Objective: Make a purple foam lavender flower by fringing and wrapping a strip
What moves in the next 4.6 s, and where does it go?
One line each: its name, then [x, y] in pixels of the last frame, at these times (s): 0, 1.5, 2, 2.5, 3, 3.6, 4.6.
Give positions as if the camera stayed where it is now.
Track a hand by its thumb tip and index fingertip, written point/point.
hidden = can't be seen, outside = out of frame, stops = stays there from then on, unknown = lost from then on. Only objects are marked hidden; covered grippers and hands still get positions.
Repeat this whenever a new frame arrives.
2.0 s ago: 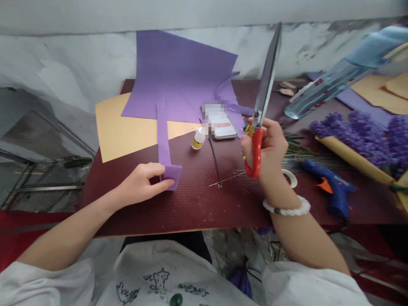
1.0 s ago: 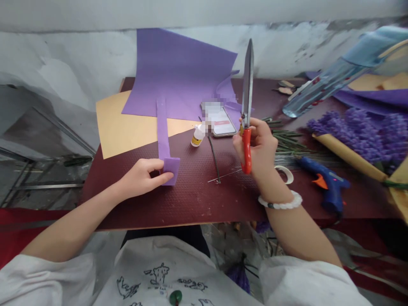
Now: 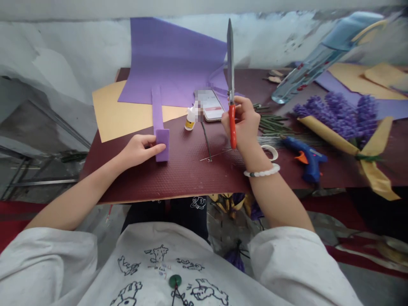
scissors with red and yellow handles: [231, 99] [225, 106] [198, 123] [189, 132] [187, 138] [185, 146] [187, 149]
folded purple foam strip: [163, 144] [165, 148] [160, 143] [154, 142] [154, 144] [152, 148] [154, 148]
left hand: [165, 147]/[163, 150] [168, 152]/[167, 154] [163, 145]/[166, 140] [158, 142]/[161, 143] [162, 141]/[161, 143] [156, 151]/[164, 145] [160, 149]/[162, 154]
right hand: [223, 116]/[227, 103] [217, 122]/[221, 106] [204, 137]/[197, 113] [195, 144]/[188, 120] [193, 149]/[185, 126] [192, 156]/[182, 134] [195, 156]/[188, 144]

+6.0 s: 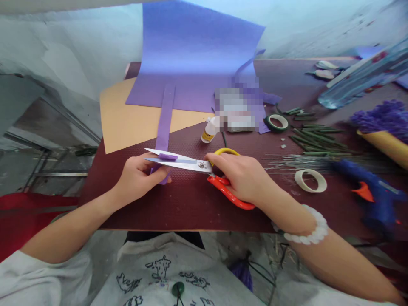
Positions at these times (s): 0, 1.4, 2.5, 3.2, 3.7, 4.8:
folded purple foam strip: [164, 167] [161, 163] [163, 162] [160, 159] [161, 160] [164, 162]
left hand: [170, 167]/[171, 171] [169, 165]/[170, 162] [170, 164]/[171, 157] [166, 160]/[168, 153] [170, 164]/[170, 154] [171, 166]/[172, 156]
right hand: [210, 176]/[206, 162] [208, 172]/[201, 150] [206, 173]/[199, 151] [204, 175]/[201, 149] [210, 171]/[201, 151] [212, 170]/[203, 155]

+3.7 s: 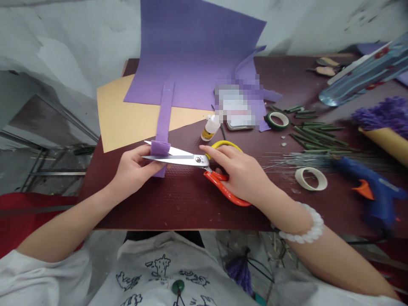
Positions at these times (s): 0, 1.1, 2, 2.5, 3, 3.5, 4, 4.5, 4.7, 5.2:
left hand: [169, 163]/[169, 152] [170, 165]/[171, 154] [169, 166]/[169, 156] [169, 165]/[169, 158] [166, 157]/[167, 152] [166, 162]/[168, 161] [167, 165]/[169, 162] [168, 163]/[171, 159] [168, 164]/[171, 159] [169, 163]/[168, 165]
right hand: [209, 170]/[201, 149] [212, 168]/[203, 153] [209, 167]/[202, 155] [214, 169]/[204, 158] [212, 169]/[201, 154] [211, 169]/[201, 155] [212, 169]/[202, 154] [212, 169]/[203, 155] [211, 169]/[205, 157] [214, 169]/[206, 159]

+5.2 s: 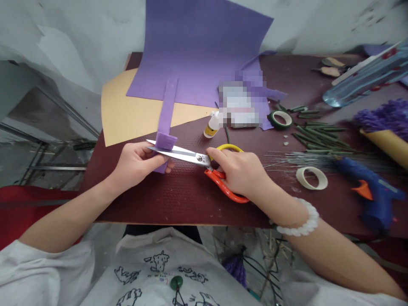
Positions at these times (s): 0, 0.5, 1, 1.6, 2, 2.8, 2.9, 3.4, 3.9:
folded purple foam strip: [164, 150] [163, 146] [161, 146] [161, 147] [162, 147] [160, 144] [159, 143] [163, 146] [163, 145]
left hand: [171, 158]/[170, 160] [167, 152]/[169, 154] [169, 152]/[170, 153] [168, 154]/[168, 152] [168, 154]/[167, 156] [166, 149]/[167, 153] [166, 149]/[167, 151] [169, 154]/[170, 156] [167, 153]/[168, 153]
right hand: [216, 166]/[207, 155] [212, 167]/[205, 151] [210, 166]/[205, 153] [214, 167]/[207, 155] [216, 166]/[210, 159] [214, 164]/[204, 149] [215, 164]/[203, 147] [215, 165]/[204, 150] [213, 163]/[206, 151]

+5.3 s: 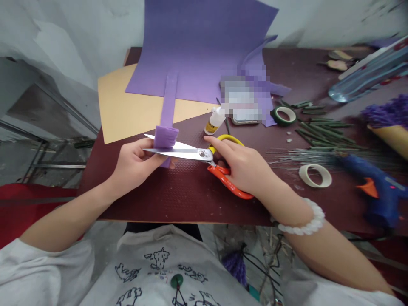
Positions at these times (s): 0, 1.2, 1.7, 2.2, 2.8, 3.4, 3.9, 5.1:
folded purple foam strip: [165, 143] [165, 141] [165, 140] [163, 139] [167, 141] [166, 138] [166, 137] [158, 131]
left hand: [173, 153]/[173, 153] [170, 154]/[170, 153] [171, 152]/[171, 155] [169, 151]/[170, 154] [170, 154]/[172, 154] [168, 149]/[168, 152] [170, 151]/[169, 150] [163, 143]/[165, 145]
right hand: [213, 162]/[204, 140] [216, 162]/[207, 146] [214, 164]/[209, 151] [213, 161]/[207, 137] [215, 159]/[208, 146] [210, 163]/[206, 141] stops

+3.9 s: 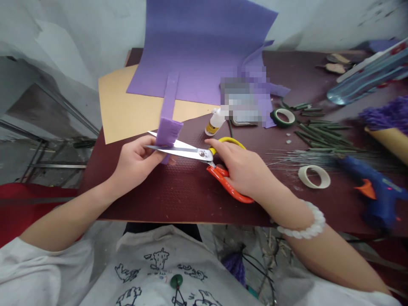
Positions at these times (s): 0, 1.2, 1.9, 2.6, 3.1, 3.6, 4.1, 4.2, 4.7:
folded purple foam strip: [167, 138] [159, 132] [164, 136] [163, 131] [161, 131] [164, 129] [157, 126] stops
left hand: [171, 151]/[170, 150] [165, 144]/[167, 145] [170, 151]/[168, 151] [166, 147]/[167, 149] stops
right hand: [209, 165]/[205, 144] [208, 165]/[206, 142] [218, 162]/[209, 149] [210, 165]/[207, 143] [216, 160]/[209, 148] [216, 160]/[212, 152] [212, 165]/[208, 146] [213, 164]/[209, 149] [217, 160]/[214, 155]

